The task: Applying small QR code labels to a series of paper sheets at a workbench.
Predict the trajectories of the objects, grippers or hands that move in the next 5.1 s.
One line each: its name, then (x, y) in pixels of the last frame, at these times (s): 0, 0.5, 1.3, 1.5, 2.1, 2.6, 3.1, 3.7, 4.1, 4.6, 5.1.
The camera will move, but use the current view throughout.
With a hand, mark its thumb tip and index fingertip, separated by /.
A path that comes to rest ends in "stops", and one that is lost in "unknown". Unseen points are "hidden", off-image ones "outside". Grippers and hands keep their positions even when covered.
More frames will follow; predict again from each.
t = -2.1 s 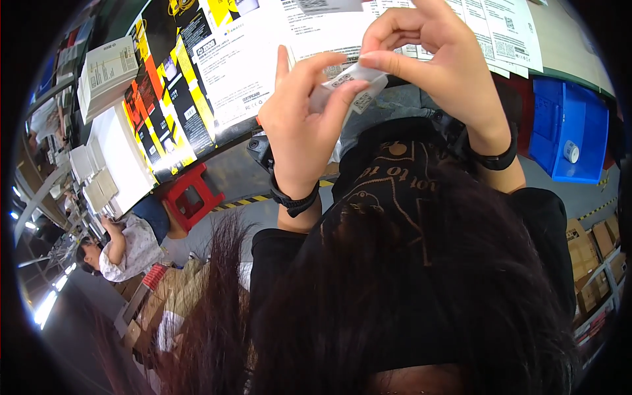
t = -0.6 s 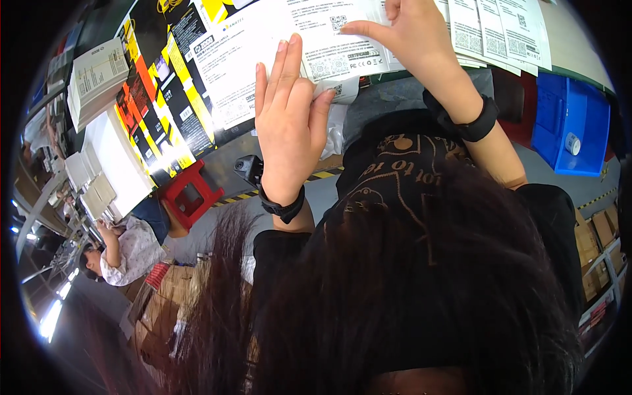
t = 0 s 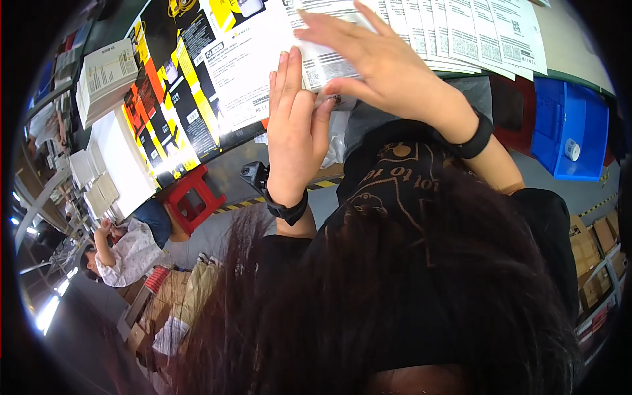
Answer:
white label backing strip: (334, 103) (340, 100) (341, 99) (342, 99) (341, 100) (341, 101) (342, 100) (341, 100) (338, 106) (335, 112) (360, 109)
small QR code label: hidden (351, 17) (347, 28) (346, 32) (345, 32) (345, 33) (345, 34) (347, 31) (347, 31) hidden hidden
white printed sheet: hidden (336, 40) (336, 40) (336, 40) (336, 40) (336, 40) (336, 40) (336, 40) (342, 33) (353, 33) hidden
right hand: (328, 85)/(301, 28) (370, 27)/(372, 16) (361, 25)/(367, 30) (359, 27)/(366, 32) (361, 26)/(367, 31) (360, 26)/(365, 33) (345, 40)/(362, 35) (362, 19)/outside (378, 31)/outside (329, 92)/(299, 30) unknown

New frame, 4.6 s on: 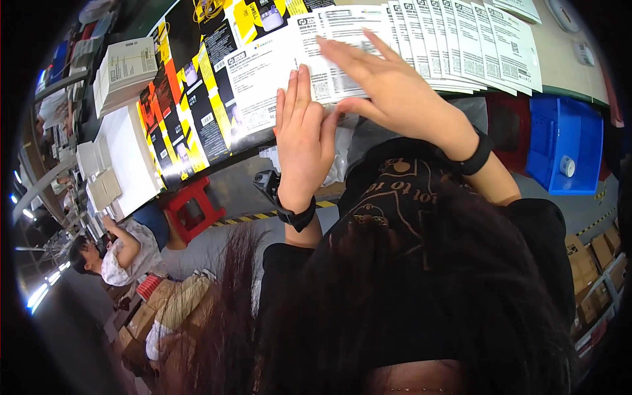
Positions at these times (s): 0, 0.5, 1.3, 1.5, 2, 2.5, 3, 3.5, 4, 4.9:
white label backing strip: (342, 122) (364, 121) (359, 101) (380, 122) (373, 111) (372, 112) (363, 115) (350, 115) (327, 104) (362, 104)
small QR code label: hidden hidden (383, 81) (403, 36) (380, 51) (376, 51) (376, 47) hidden hidden hidden
small QR code label: hidden hidden hidden hidden hidden hidden hidden hidden (345, 109) (382, 28)
white printed sheet: hidden (340, 54) (371, 48) (371, 48) (371, 48) (371, 48) (372, 53) (407, 53) hidden hidden
left hand: (335, 111)/(322, 117) (356, 117)/(344, 118) (349, 98)/(349, 107) (354, 103)/(350, 110) (358, 111)/(349, 117) (355, 110)/(348, 117) (347, 116)/(339, 119) (335, 115)/(327, 121) (300, 91)/(318, 76) (352, 99)/(344, 107)

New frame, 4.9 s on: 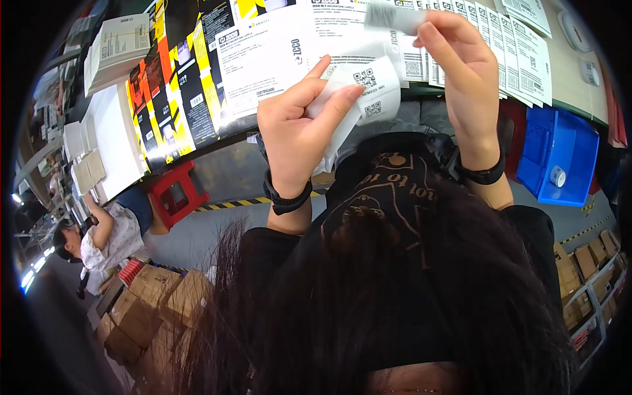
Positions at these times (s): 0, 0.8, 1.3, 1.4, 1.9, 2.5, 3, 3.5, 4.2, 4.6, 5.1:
white label backing strip: (363, 94) (360, 97) (360, 97) (358, 93) (348, 101) stops
small QR code label: (393, 18) (351, 13) hidden hidden hidden hidden hidden hidden (373, 41) (371, 45) (366, 43)
small QR code label: (373, 77) (360, 80) (393, 42) (396, 33) (363, 43) (363, 44) (364, 42) hidden hidden hidden hidden
white printed sheet: (354, 38) (354, 38) (354, 38) (354, 38) (354, 38) (354, 38) (355, 45) (389, 43) hidden hidden hidden
left hand: (353, 87)/(344, 95) (364, 92)/(353, 87) (354, 104)/(337, 100) (349, 100)/(330, 101) (334, 101)/(319, 106) unknown
right hand: (400, 40)/(404, 7) (375, 84)/(372, 25) (396, 39)/outside (418, 43)/outside (373, 37)/(381, 4) (370, 40)/(376, 7) (371, 29)/(383, 2) (355, 83)/(353, 16) (388, 41)/(389, 42) (380, 50)/(385, 52) (364, 57)/(396, 45)

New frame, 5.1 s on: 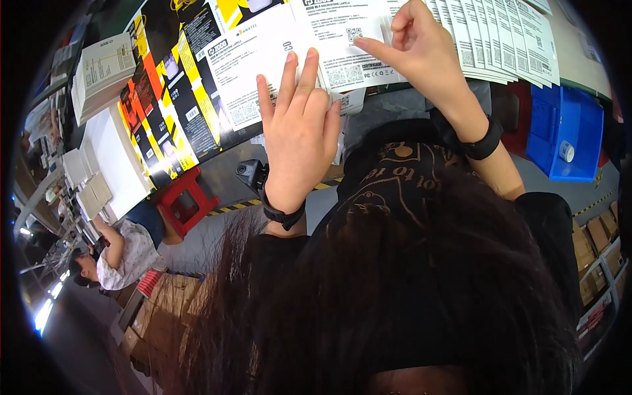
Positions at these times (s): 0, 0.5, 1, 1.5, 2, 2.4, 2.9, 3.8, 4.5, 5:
small QR code label: hidden hidden hidden (365, 96) (374, 35) (368, 37) (367, 40) (363, 41) hidden hidden
white printed sheet: (354, 41) (354, 41) (415, 37) hidden hidden hidden hidden hidden hidden hidden
right hand: (362, 49)/(395, 34) (363, 28)/outside (388, 49)/(393, 24) (362, 104)/(364, 82) (380, 30)/(378, 27) (372, 28)/(373, 30) (372, 32)/(375, 31) (363, 36)/(367, 13) (345, 91)/(318, 44) (392, 89)/(379, 39)

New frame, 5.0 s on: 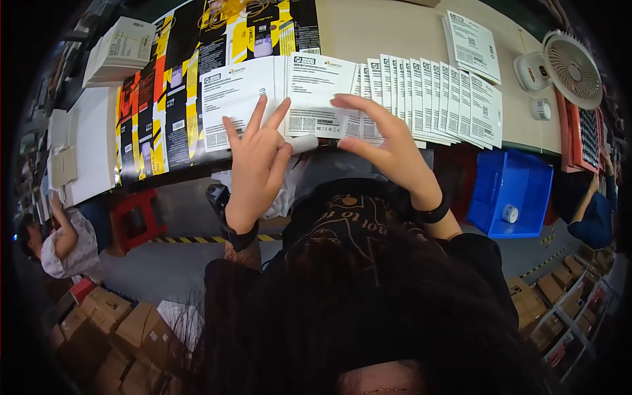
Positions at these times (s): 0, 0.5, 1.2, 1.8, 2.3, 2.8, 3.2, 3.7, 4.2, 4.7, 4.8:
white label backing strip: (301, 145) (305, 138) (327, 143) (308, 143) (317, 139) (308, 151) (308, 152) (307, 151) (299, 150) stops
small QR code label: hidden (321, 144) (371, 42) (328, 80) (409, 48) hidden hidden hidden hidden hidden hidden
small QR code label: hidden hidden (340, 132) (317, 124) (377, 71) (328, 93) (329, 98) (327, 99) (326, 99) (331, 97) (332, 97)
left hand: (285, 143)/(281, 147) (289, 133)/(289, 104) (321, 146)/(315, 134) (305, 136)/(302, 127) (306, 151)/(294, 137) (294, 156)/(286, 151) stops
right hand: (341, 140)/(340, 100) (332, 141)/(333, 137) (385, 86)/(387, 52) (334, 141)/(351, 78) (381, 84)/(405, 44) (341, 95)/(358, 59) (340, 99)/(355, 69) (334, 101)/(352, 71) (323, 108)/(346, 68) (299, 131)/(299, 81) (300, 143)/(299, 91)

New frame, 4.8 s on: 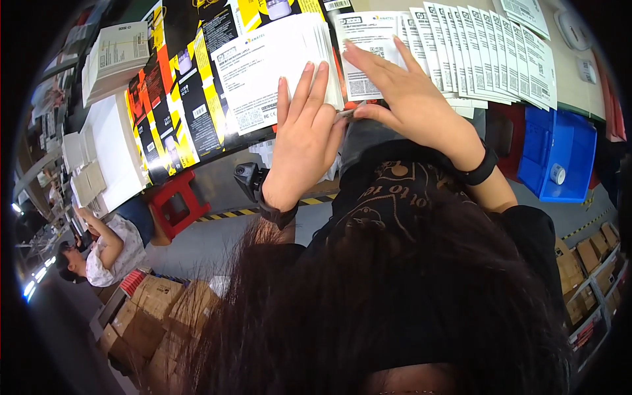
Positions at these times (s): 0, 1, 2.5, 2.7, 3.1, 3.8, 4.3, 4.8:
white label backing strip: (345, 115) (383, 117) hidden hidden (407, 139) (427, 125) (401, 118) (423, 139)
small QR code label: hidden hidden hidden hidden hidden hidden (427, 99) (417, 60)
white printed sheet: (269, 73) (343, 59) (400, 55) (400, 55) (400, 55) hidden hidden hidden
left hand: (340, 120)/(331, 113) (369, 120)/(356, 123) (413, 140)/(403, 139) (411, 139)/(403, 138) (391, 147)/(377, 145) (416, 124)/(406, 119) (397, 113)/(395, 107) (411, 138)/(404, 136)
right hand: (350, 108)/(339, 48) (430, 66)/(430, 32) (414, 46)/(418, 43) (404, 52)/(421, 45) (419, 38)/(433, 35) (454, 50)/(456, 36) (449, 92)/(444, 81) (434, 60)/(433, 58)

